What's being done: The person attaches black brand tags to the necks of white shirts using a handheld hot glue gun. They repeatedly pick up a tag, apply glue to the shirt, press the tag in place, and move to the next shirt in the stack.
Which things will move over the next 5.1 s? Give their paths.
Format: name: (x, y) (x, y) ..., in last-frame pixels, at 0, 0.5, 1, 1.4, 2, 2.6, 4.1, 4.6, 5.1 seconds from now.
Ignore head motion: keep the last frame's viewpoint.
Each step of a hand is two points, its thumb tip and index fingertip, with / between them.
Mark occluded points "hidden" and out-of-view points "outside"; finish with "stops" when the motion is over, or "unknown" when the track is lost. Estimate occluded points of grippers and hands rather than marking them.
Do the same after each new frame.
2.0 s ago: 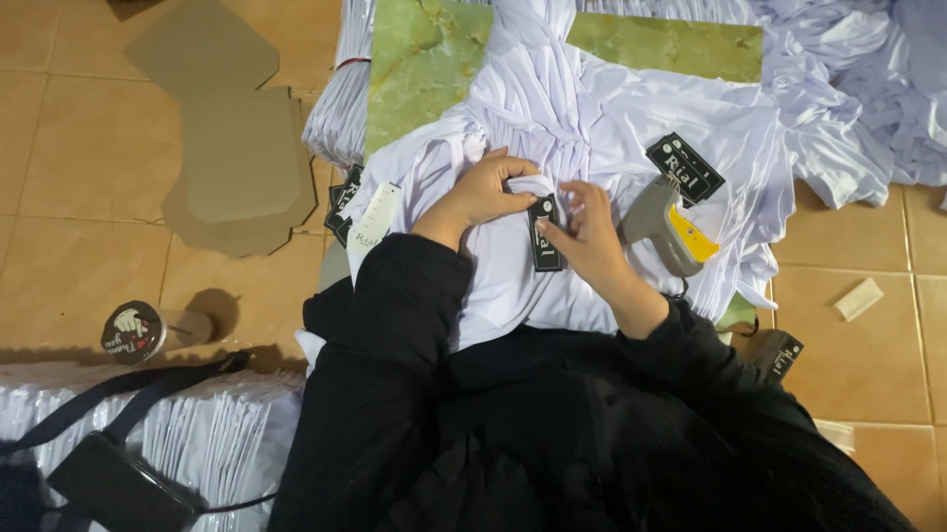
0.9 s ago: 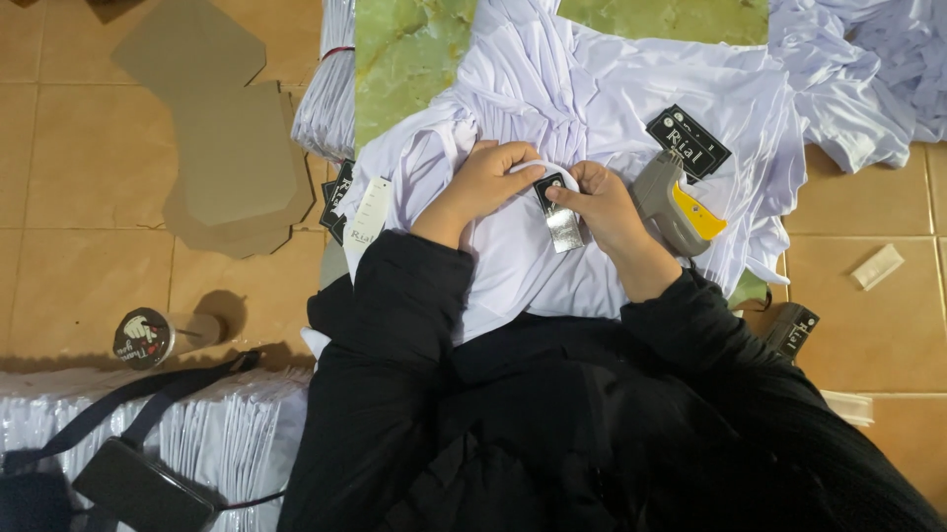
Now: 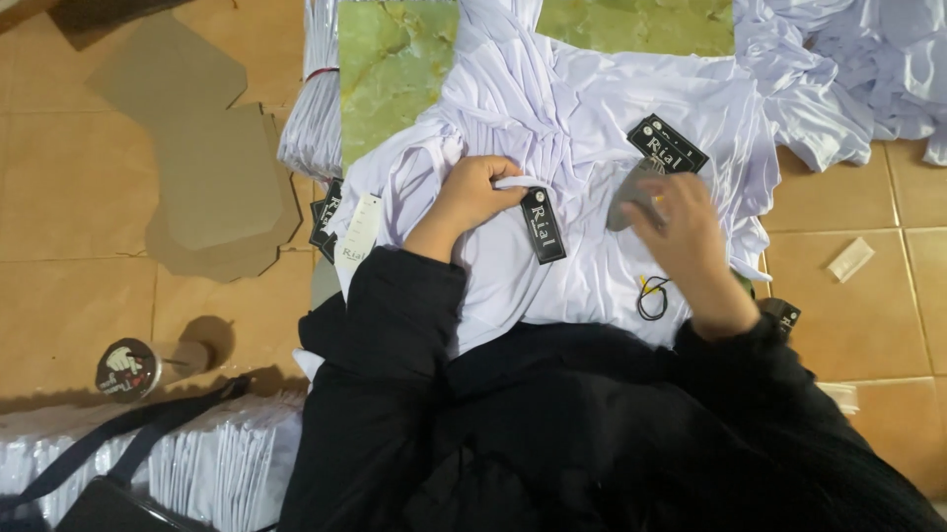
grey and yellow tagging gun: (648, 199) (662, 210) (561, 264) (558, 252) (554, 240) (549, 224) (563, 229) (567, 228) (591, 239)
black Rial brand tag: (543, 225) (540, 224) (537, 211) (534, 203) (534, 227) hidden hidden hidden (556, 235)
white shirt: (506, 236) (504, 244) (511, 228) (509, 221) (515, 224) (520, 219) (524, 237) (529, 241) (518, 248)
left hand: (523, 192)/(525, 181) (517, 193)/(520, 178) (518, 190)/(522, 178) (521, 193)/(524, 180) (515, 197)/(519, 186) (517, 183)/(519, 172) (540, 213)/(536, 183) (542, 215)/(542, 189) (534, 216)/(537, 188)
right hand: (623, 205)/(642, 190) (665, 246)/(679, 197) (579, 283)/(573, 240) (569, 273)/(567, 231) (562, 268)/(565, 229) (571, 236)/(567, 201) (570, 225)/(575, 215) (578, 198)/(579, 202) (587, 258)/(596, 243)

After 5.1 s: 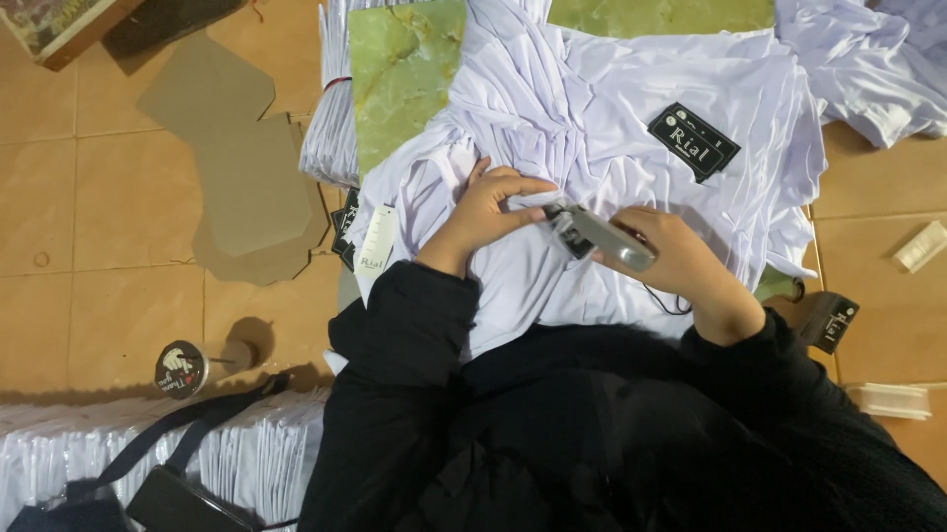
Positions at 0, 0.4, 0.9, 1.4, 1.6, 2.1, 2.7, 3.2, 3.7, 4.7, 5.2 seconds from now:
grey and yellow tagging gun: (608, 238) (651, 256) (680, 205) (673, 193) (675, 189) (651, 197) (665, 202) stops
black Rial brand tag: (570, 235) (562, 232) (501, 238) hidden hidden hidden hidden hidden hidden hidden hidden
white shirt: (516, 259) (514, 266) (499, 232) (442, 230) (417, 221) (417, 221) (417, 221) (417, 221) hidden hidden hidden
white shirt: hidden hidden hidden hidden hidden (520, 199) (512, 197) (522, 221) (524, 221) (536, 208) (542, 217)
left hand: (547, 217)/(550, 187) (545, 207)/(543, 196) (455, 210)/(487, 201) (350, 211)/(362, 189) (509, 244)/(512, 206) (457, 212)/(432, 165) (464, 221)/(432, 169) (461, 218)/(445, 171) (514, 186)/(531, 158) (552, 144)/(555, 136) (570, 186)/(568, 187)
right hand: (603, 258)/(612, 242) (622, 281)/(631, 272) (677, 207)/(649, 210) (680, 194)/(643, 197) (693, 189)/(643, 181) (661, 235)/(669, 175) (534, 175)/(536, 178) (573, 200)/(565, 210) (564, 203)/(558, 213) (567, 208)/(573, 226) (587, 195)/(591, 214)

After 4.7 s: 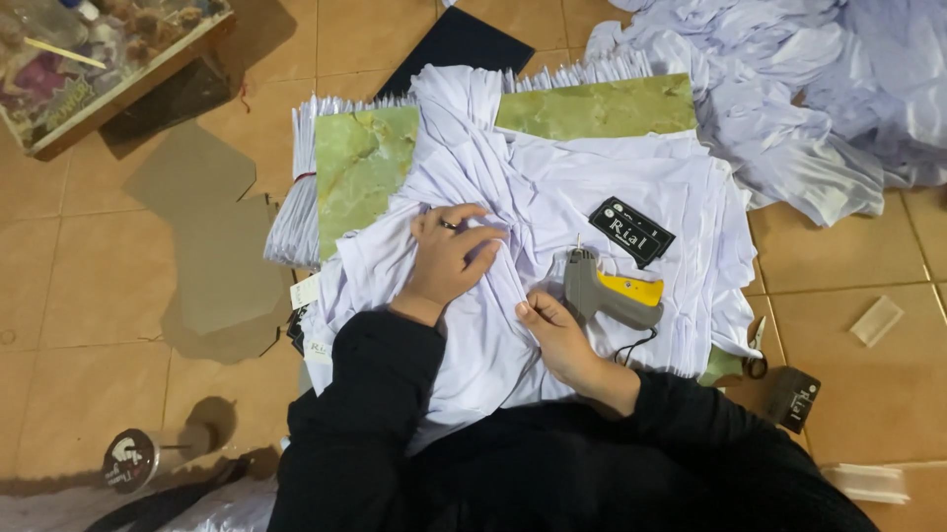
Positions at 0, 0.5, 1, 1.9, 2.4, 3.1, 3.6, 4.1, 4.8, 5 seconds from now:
black Rial brand tag: hidden hidden hidden hidden hidden hidden (631, 235) (509, 321) (490, 323) (493, 323)
white shirt: (485, 303) (490, 313) (498, 315) (491, 314) (487, 316) (473, 312) (467, 318) (450, 324) stops
left hand: (497, 244)/(500, 237) (515, 284)/(514, 284) (521, 290)/(524, 285) (493, 257)/(474, 262) (482, 251)/(485, 262) (486, 253)/(487, 262) (482, 251)/(476, 268) (466, 254)/(477, 263) (470, 300)/(469, 280) (473, 298)/(473, 276)
right hand: (518, 301)/(524, 319) (533, 291)/(538, 309) (543, 290)/(538, 304) (531, 303)/(518, 313) (555, 302)/(539, 309) (537, 313)/(533, 304) (631, 254)/(654, 247) (504, 336)/(508, 318) (492, 318)/(510, 315) (486, 301)/(493, 280)

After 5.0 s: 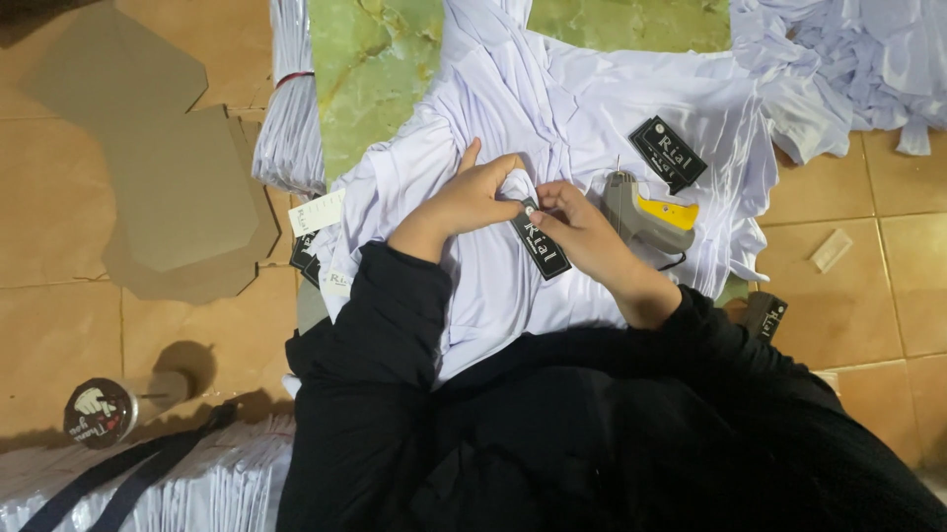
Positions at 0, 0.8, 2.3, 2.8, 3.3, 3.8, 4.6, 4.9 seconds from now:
grey and yellow tagging gun: (647, 214) (647, 214) (637, 216) (601, 256) (573, 256) (568, 238) (569, 237) (598, 255)
left hand: (521, 212)/(522, 189) (532, 187)/(533, 190) (533, 205)/(524, 209) (531, 207)/(523, 213) (532, 210)/(528, 213) (526, 206)/(532, 208) (533, 206)/(533, 203) (530, 202)/(529, 199)
right hand: (533, 217)/(536, 195) (550, 215)/(560, 212) (644, 247)/(647, 196) (592, 285)/(599, 243) (571, 300)/(584, 243) (557, 258)/(576, 241) (564, 255)/(578, 237) (583, 268)/(599, 250)

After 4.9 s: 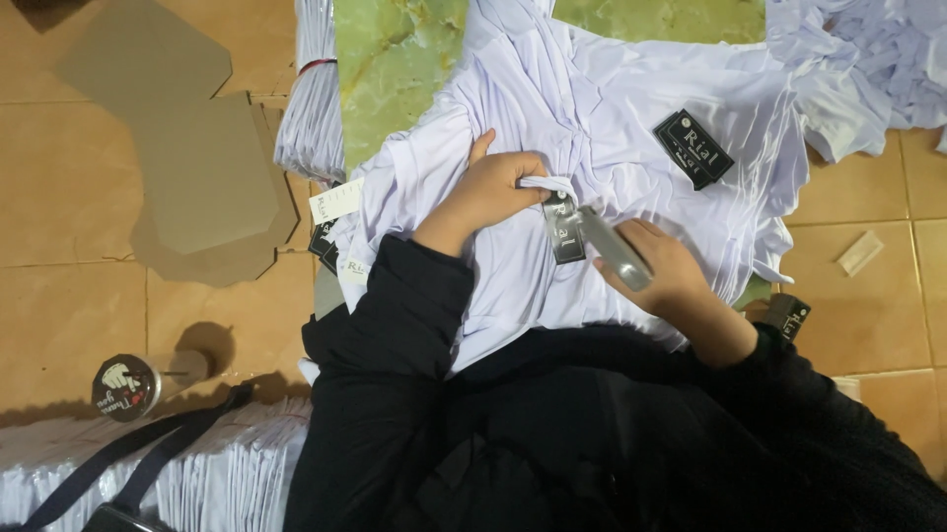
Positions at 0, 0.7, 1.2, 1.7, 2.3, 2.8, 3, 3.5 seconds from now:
grey and yellow tagging gun: (614, 248) (680, 224) (675, 213) (650, 227) (680, 233) stops
black Rial brand tag: (564, 229) (487, 249) hidden hidden hidden hidden hidden hidden
white shirt: (515, 241) (496, 225) (455, 239) (444, 199) stops
left hand: (547, 192)/(545, 190) (480, 187)/(480, 182) (375, 184)/(384, 157) (527, 207)/(519, 197) (505, 212)/(506, 206) (504, 216)/(515, 210) (506, 213)/(515, 208) (510, 215)/(525, 207)
right hand: (599, 261)/(615, 242) (677, 221)/(647, 225) (682, 208)/(645, 212) (652, 261)/(669, 210) (557, 242)/(573, 249) (573, 227)/(582, 224) (552, 199)/(565, 189) (586, 182)/(594, 187)

